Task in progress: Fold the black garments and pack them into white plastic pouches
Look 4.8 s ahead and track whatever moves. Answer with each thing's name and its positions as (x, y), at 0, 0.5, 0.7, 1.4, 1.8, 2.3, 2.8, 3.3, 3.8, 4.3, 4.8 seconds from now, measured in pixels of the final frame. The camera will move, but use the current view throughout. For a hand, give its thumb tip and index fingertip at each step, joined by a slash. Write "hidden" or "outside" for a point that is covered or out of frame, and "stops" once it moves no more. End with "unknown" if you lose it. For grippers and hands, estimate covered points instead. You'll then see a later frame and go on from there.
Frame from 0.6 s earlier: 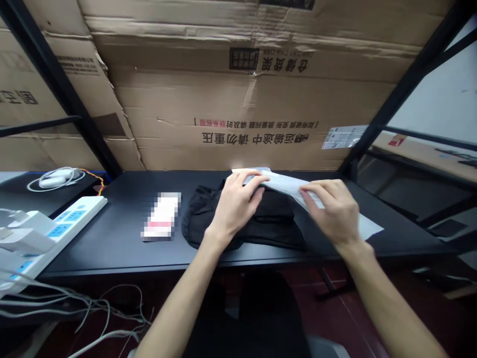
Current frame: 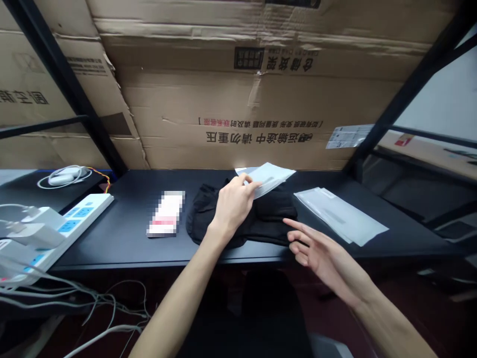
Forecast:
black shorts: (271, 207) (278, 213) (276, 208) (277, 206) (274, 203) (274, 210) (270, 213) (268, 221) (265, 214) stops
white plastic pouch: (265, 179) (271, 192) (268, 190) (270, 179) (265, 178) (250, 179) (244, 190) (243, 190) (246, 189) (246, 192) (243, 194)
left hand: (252, 190)/(262, 186) (269, 200)/(275, 200) (266, 198)/(272, 198) (267, 196)/(275, 190) (250, 187)/(260, 180) (239, 191)/(246, 184) (247, 200)/(253, 195) (251, 199)/(255, 196) (243, 210)/(252, 204) (249, 207)/(255, 204) (249, 210)/(256, 204)
right hand: (298, 224)/(287, 219) (287, 218)/(292, 216) (288, 210)/(286, 205) (277, 195)/(280, 191) (278, 199)/(278, 190) (282, 201)/(278, 194) (271, 205)/(269, 197) (262, 213)/(262, 208) (267, 202)/(266, 199) (266, 201)/(267, 199) (265, 209)/(266, 200)

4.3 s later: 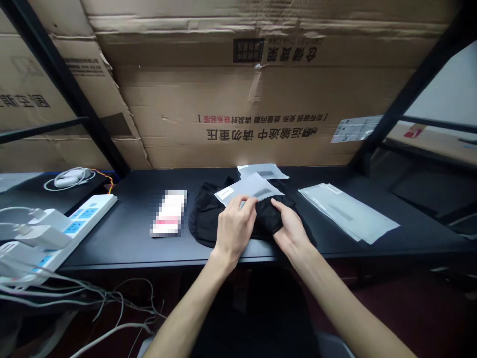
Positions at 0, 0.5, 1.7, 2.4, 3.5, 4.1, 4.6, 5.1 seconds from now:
black shorts: (267, 216) (265, 214) (249, 221) stops
white plastic pouch: (248, 190) (245, 192) (248, 204) (249, 203) (246, 207) (249, 205) (252, 205) (248, 205)
left hand: (251, 206)/(258, 202) (251, 209)/(259, 202) (234, 228)/(242, 217) (234, 229)/(233, 235) (229, 232)/(230, 236) (224, 226)/(225, 229) (223, 220)/(223, 224) (224, 219)/(225, 221)
right hand: (268, 199)/(270, 197) (268, 207)/(268, 198) (279, 216)/(269, 208) (246, 231)/(240, 232) (256, 220)/(254, 221) (279, 214)/(277, 214) (291, 213)/(288, 211) (269, 213)/(248, 201)

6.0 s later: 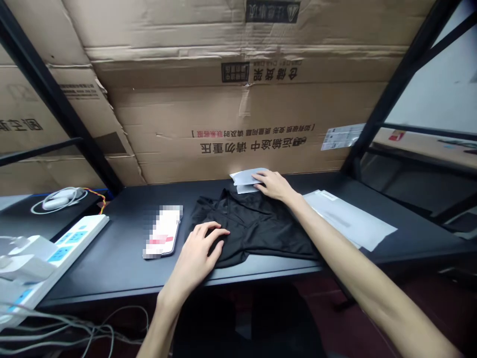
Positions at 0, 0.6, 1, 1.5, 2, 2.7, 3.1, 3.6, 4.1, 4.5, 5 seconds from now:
black shorts: (250, 223) (250, 223) (249, 230) (248, 228) (249, 231) (247, 233) (245, 231) (251, 229) (251, 226) (249, 211) (249, 213)
left hand: (220, 241)/(228, 235) (221, 219)/(224, 218) (229, 197)/(230, 195) (225, 187)/(231, 192) (225, 199)/(228, 200) (218, 219)/(226, 218) (199, 270)/(204, 257) (199, 258)/(206, 252) (199, 250)/(204, 246) (202, 199)/(202, 203) (206, 206)/(202, 209)
right hand: (256, 185)/(250, 177) (269, 200)/(268, 194) (273, 195)/(270, 195) (276, 191)/(274, 192) (281, 201)/(282, 200) (286, 221)/(277, 215) (301, 268)/(289, 260) (313, 254)/(306, 242) (315, 241)/(310, 235) (291, 192)/(291, 192) (277, 200)/(282, 200)

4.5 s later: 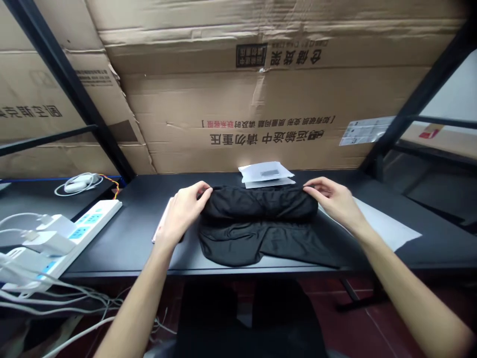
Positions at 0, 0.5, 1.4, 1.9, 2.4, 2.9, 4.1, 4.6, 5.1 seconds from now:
black shorts: (258, 205) (257, 207) (258, 207) (266, 206) (280, 204) (266, 204) (282, 215) (282, 217) (274, 224)
white plastic pouch: (370, 223) (370, 223) (370, 223) (370, 223) (370, 223) (370, 223) (370, 223) (355, 212) (361, 213)
left hand: (210, 190)/(210, 194) (214, 197)/(210, 199) (196, 206)/(208, 204) (222, 185)/(233, 183) (264, 201)/(272, 206) (238, 191)/(237, 195) (282, 211)/(286, 195) (314, 232)/(296, 206) (269, 199)/(269, 190)
right hand: (304, 188)/(304, 188) (287, 196)/(293, 196) (224, 224)/(239, 197) (224, 221)/(237, 201) (269, 233)/(278, 207) (259, 224)/(266, 200) (283, 234)/(272, 219) (334, 218)/(337, 207) (344, 213)/(344, 218)

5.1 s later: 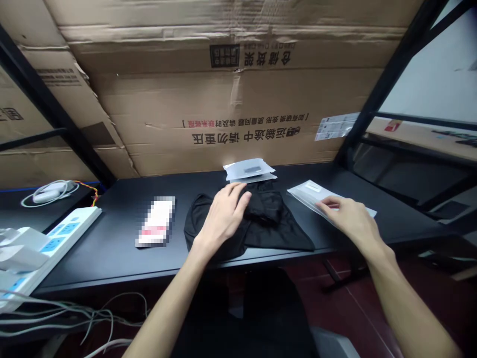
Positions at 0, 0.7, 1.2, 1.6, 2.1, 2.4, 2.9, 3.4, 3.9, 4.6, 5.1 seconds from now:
black shorts: (261, 207) (261, 207) (261, 207) (261, 207) (261, 207) (262, 206) (262, 204) (264, 198) (265, 205) (271, 197) (267, 202)
white plastic pouch: (328, 201) (257, 181) (250, 190) (253, 190) (257, 191) (255, 187) (255, 186) (254, 184) (255, 185) (217, 147) (233, 190)
left hand: (248, 194)/(249, 186) (239, 195)/(243, 186) (235, 198)/(245, 197) (245, 191)/(255, 190) (252, 197)/(259, 197) (250, 194)/(257, 195) (252, 195)/(258, 196) (254, 191)/(258, 193) (257, 191)/(260, 189) (207, 161)/(214, 158) (239, 197)/(251, 191)
right hand: (319, 202)/(319, 207) (241, 191)/(229, 193) (247, 200)/(237, 192) (277, 234)/(270, 228) (273, 218)/(276, 212) (271, 209)/(271, 202) (273, 206)/(274, 201) (267, 198)/(271, 192) (259, 191)/(272, 183) (284, 193)/(275, 187) (276, 198)/(268, 191)

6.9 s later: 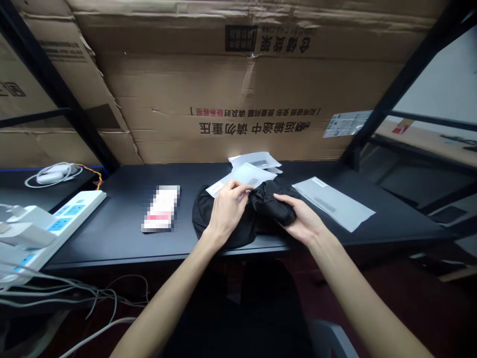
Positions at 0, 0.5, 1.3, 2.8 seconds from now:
black shorts: (272, 204) (267, 208) (264, 205) (258, 218)
white plastic pouch: (242, 180) (244, 181) (255, 179) (245, 192)
left hand: (246, 193)/(255, 190) (251, 194)/(259, 190) (255, 196)/(265, 194) (244, 211)/(252, 211)
right hand: (272, 197)/(271, 190) (264, 198)/(267, 194) (257, 190)/(260, 186) (266, 205)/(263, 204)

